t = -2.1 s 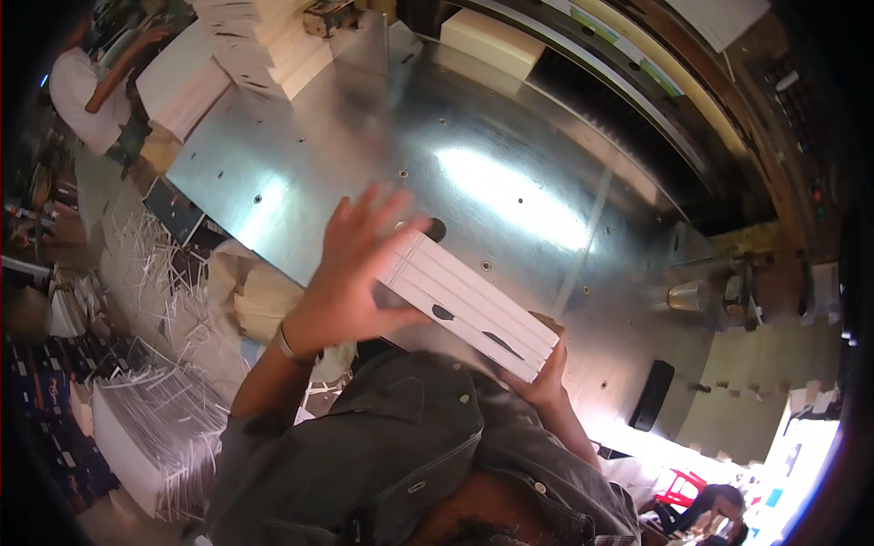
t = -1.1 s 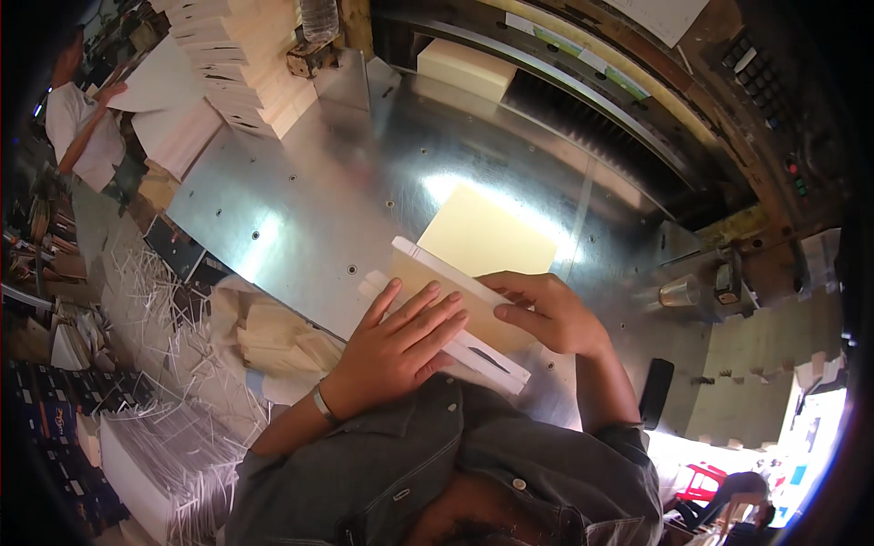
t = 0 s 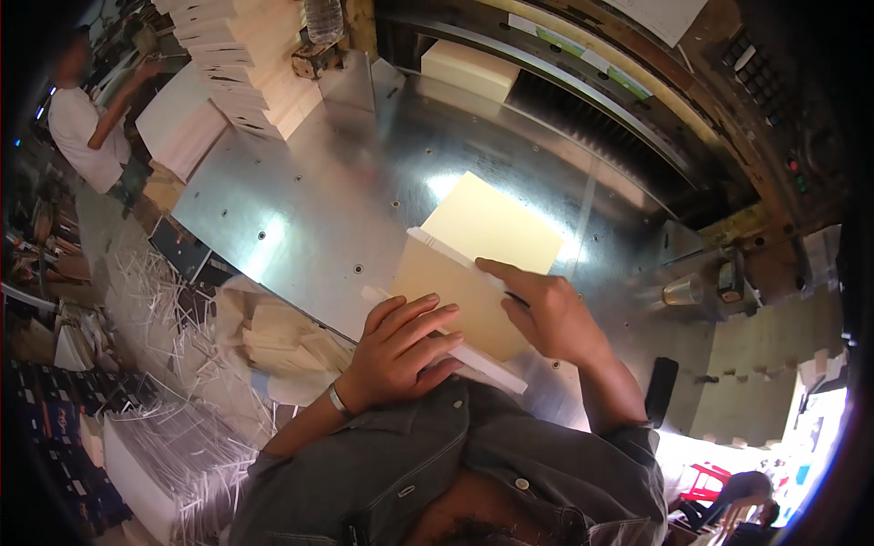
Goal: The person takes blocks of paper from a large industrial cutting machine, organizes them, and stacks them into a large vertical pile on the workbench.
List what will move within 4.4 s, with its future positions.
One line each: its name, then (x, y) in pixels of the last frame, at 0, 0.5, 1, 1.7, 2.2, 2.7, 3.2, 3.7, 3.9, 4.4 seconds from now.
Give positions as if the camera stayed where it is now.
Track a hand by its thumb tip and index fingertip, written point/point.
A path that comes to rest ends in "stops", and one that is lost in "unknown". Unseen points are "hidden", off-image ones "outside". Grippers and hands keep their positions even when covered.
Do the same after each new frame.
stack of cream and white paper pads: (462, 293) (488, 243) (504, 231) (502, 244) (416, 292) (383, 314) (444, 295) (437, 306) (430, 306) (422, 313)
left hand: (452, 360)/(452, 340) (436, 349)/(457, 326) (475, 275)/(491, 267) (446, 261)/(433, 230) (317, 322)/(289, 311) (339, 346)/(310, 314) (410, 333)/(367, 252) (397, 339)/(372, 283) (394, 334)/(372, 293) (386, 335)/(385, 311)
right hand: (505, 312)/(487, 277) (544, 227)/(545, 193) (576, 231)/(589, 215) (584, 259)/(598, 237) (472, 288)/(480, 229) (437, 308)/(433, 266) (490, 326)/(503, 265) (480, 337)/(497, 285) (471, 336)/(486, 291) (471, 333)/(481, 296)

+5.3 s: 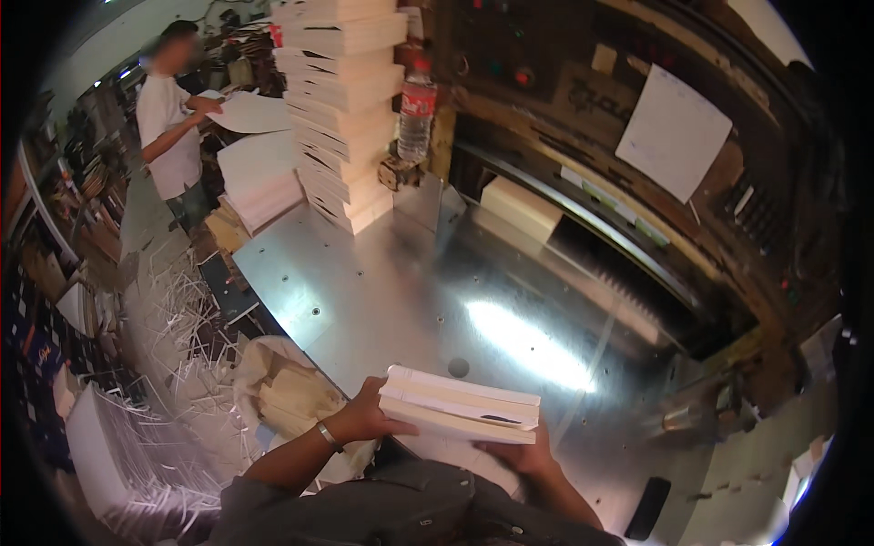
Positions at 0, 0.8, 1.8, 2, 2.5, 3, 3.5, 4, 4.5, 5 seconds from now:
stack of cream and white paper pads: (460, 407) (477, 329) outside outside outside hidden hidden hidden hidden hidden
stack of cream and white paper pads: (520, 207) (520, 207) (520, 207) (520, 207) (520, 207) (520, 207) (513, 209) (535, 222) (528, 370) (357, 412)
left hand: (414, 431)/(417, 396) (365, 327)/(387, 327) (357, 320)/(336, 290) (357, 319)/(336, 290) (354, 318)/(333, 290) (352, 320)/(334, 289) (343, 321)/(324, 291) (341, 317)/(325, 289) (328, 305)/(314, 280) (277, 396)/(309, 391)
right hand: (481, 447)/(489, 419) (561, 385)/(526, 364) outside outside outside (531, 231)/(546, 237) (544, 212)/(547, 227) (557, 244)/(562, 246) (574, 393)/(575, 374) (415, 420)/(415, 382)

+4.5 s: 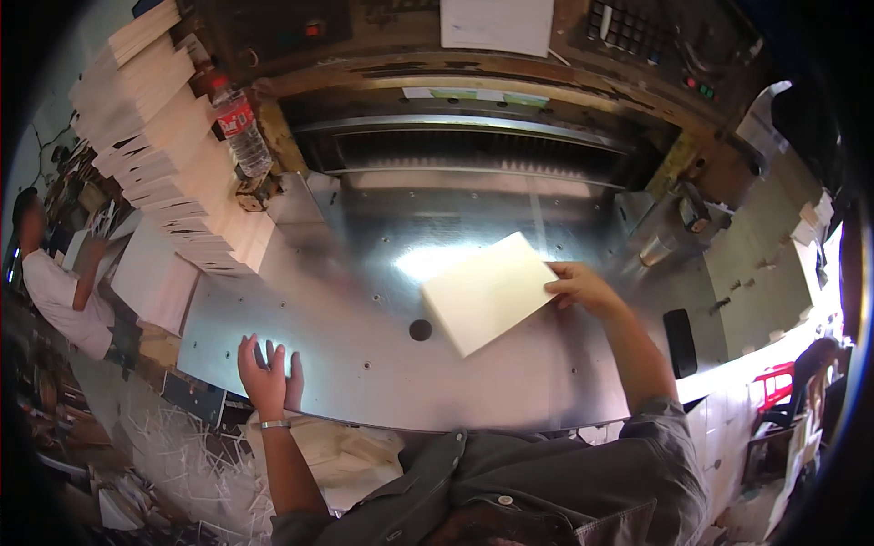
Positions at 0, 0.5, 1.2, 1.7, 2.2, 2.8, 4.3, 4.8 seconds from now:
stack of cream and white paper pads: (489, 292) (366, 429) (423, 402) (496, 378) (493, 369) (491, 347) (527, 324) (503, 295)
left hand: (279, 351)/(254, 338) (294, 461)/(316, 438) (398, 442)/(336, 389) (458, 394)/(451, 335) (507, 415)/(514, 372) (509, 416)/(511, 389) (467, 365)/(484, 354) (455, 314)/(444, 277)
right hand: (545, 288)/(536, 269) (418, 404)/(395, 369) (498, 412)/(485, 358) (542, 409)/(563, 360) (560, 338)/(554, 306) (550, 328)/(527, 306) (577, 262)/(574, 248) (559, 283)/(570, 261)

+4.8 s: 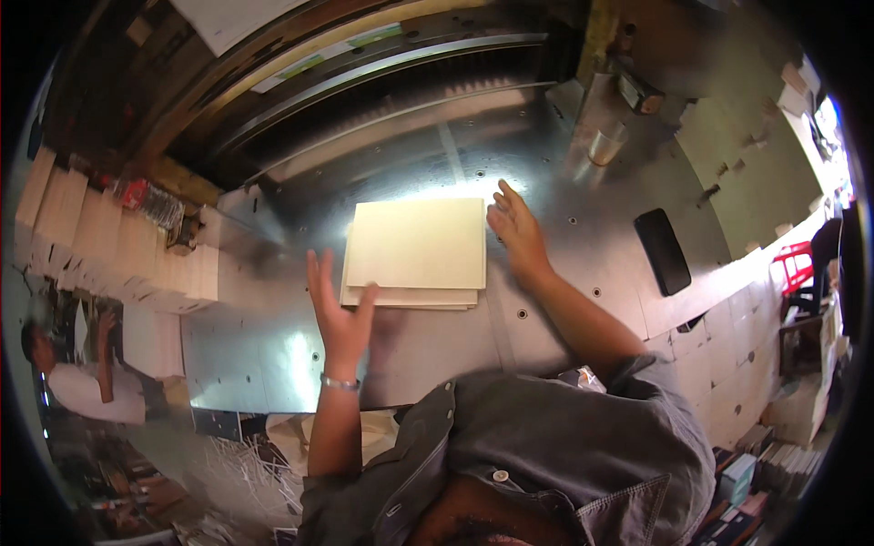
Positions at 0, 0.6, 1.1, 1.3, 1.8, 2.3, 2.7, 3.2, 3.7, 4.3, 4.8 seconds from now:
stack of cream and white paper pads: (417, 251) (370, 332) (348, 391) (364, 356) (401, 319) (414, 324) (414, 334) (425, 337) (439, 334) (424, 324) (435, 314)
left hand: (372, 287)/(344, 256) (327, 403)/(289, 404) (339, 432)/(326, 419) (361, 408)/(322, 381) (396, 372)/(332, 311) (400, 380)/(356, 321) (412, 380)/(390, 350) (401, 374)/(387, 348) (401, 374)/(377, 347) (396, 378)/(368, 340) (396, 351)/(389, 333)
right hand: (486, 215)/(498, 184) (412, 302)/(396, 247) (388, 357)/(364, 307) (430, 327)/(412, 291) (476, 310)/(467, 247) (496, 323)/(492, 267) (471, 342)/(458, 305) (480, 324)/(470, 303) (496, 325)/(484, 312) (502, 315)/(492, 283) (519, 298)/(508, 270)

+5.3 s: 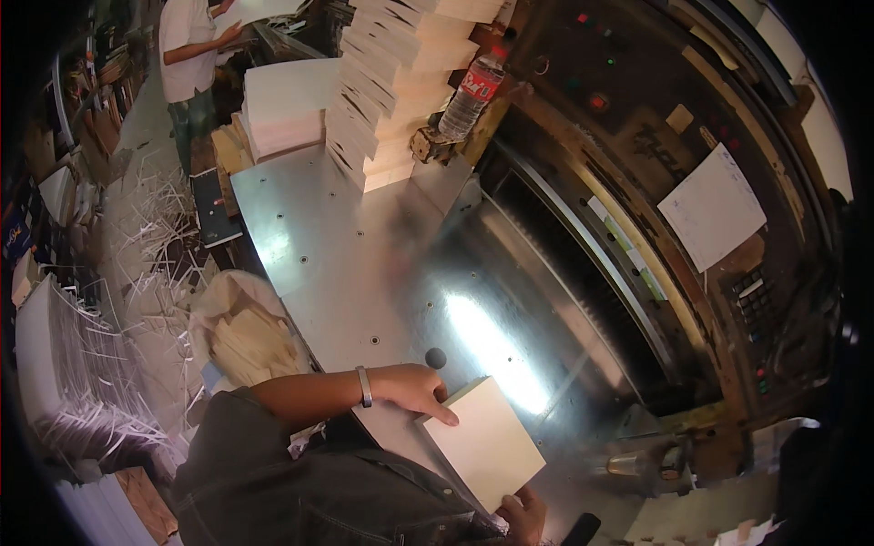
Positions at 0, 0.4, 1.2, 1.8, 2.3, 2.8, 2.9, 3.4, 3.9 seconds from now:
stack of cream and white paper pads: (485, 444) (458, 370) (303, 173) (313, 166) (332, 172) stops
left hand: (451, 423)/(435, 406) (392, 331)/(358, 285) (309, 194)/(292, 182) (313, 186)/(305, 176) (285, 179)/(292, 176) (382, 264)/(377, 229) (416, 297)/(419, 259) (440, 336)/(450, 302) (433, 334)/(440, 305)
right hand: (501, 500)/(507, 483) (481, 429)/(501, 406) (336, 283)/(368, 242) (367, 377)/(389, 318) (345, 361)/(369, 313) (497, 470)/(530, 445) (551, 491)/(582, 476) (703, 544)/(726, 537) (704, 545)/(727, 538)

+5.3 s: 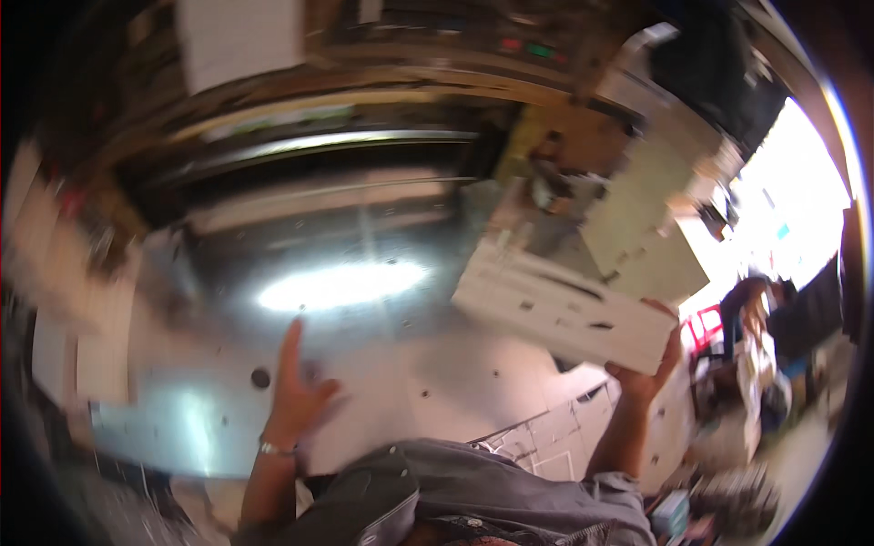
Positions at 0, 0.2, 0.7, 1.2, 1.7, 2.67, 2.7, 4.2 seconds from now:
long paper block with black-streaked spine: (563, 308) (381, 365) (357, 373) (376, 384) (364, 389) (357, 384) (358, 381) (365, 370)
left hand: (337, 382)/(296, 327) (360, 410)/(324, 336) (347, 417)/(308, 369) (346, 420)/(325, 383) (328, 418)/(310, 386) (333, 431)/(311, 400) (334, 429)/(311, 398) (338, 413)/(313, 386)
right hand: (604, 358)/(641, 304) (478, 375)/(482, 315) (409, 391)/(415, 331) (411, 394)/(406, 361) (411, 392)/(410, 358) (441, 331)/(440, 325) (438, 329)/(440, 326) (421, 393)/(414, 376)

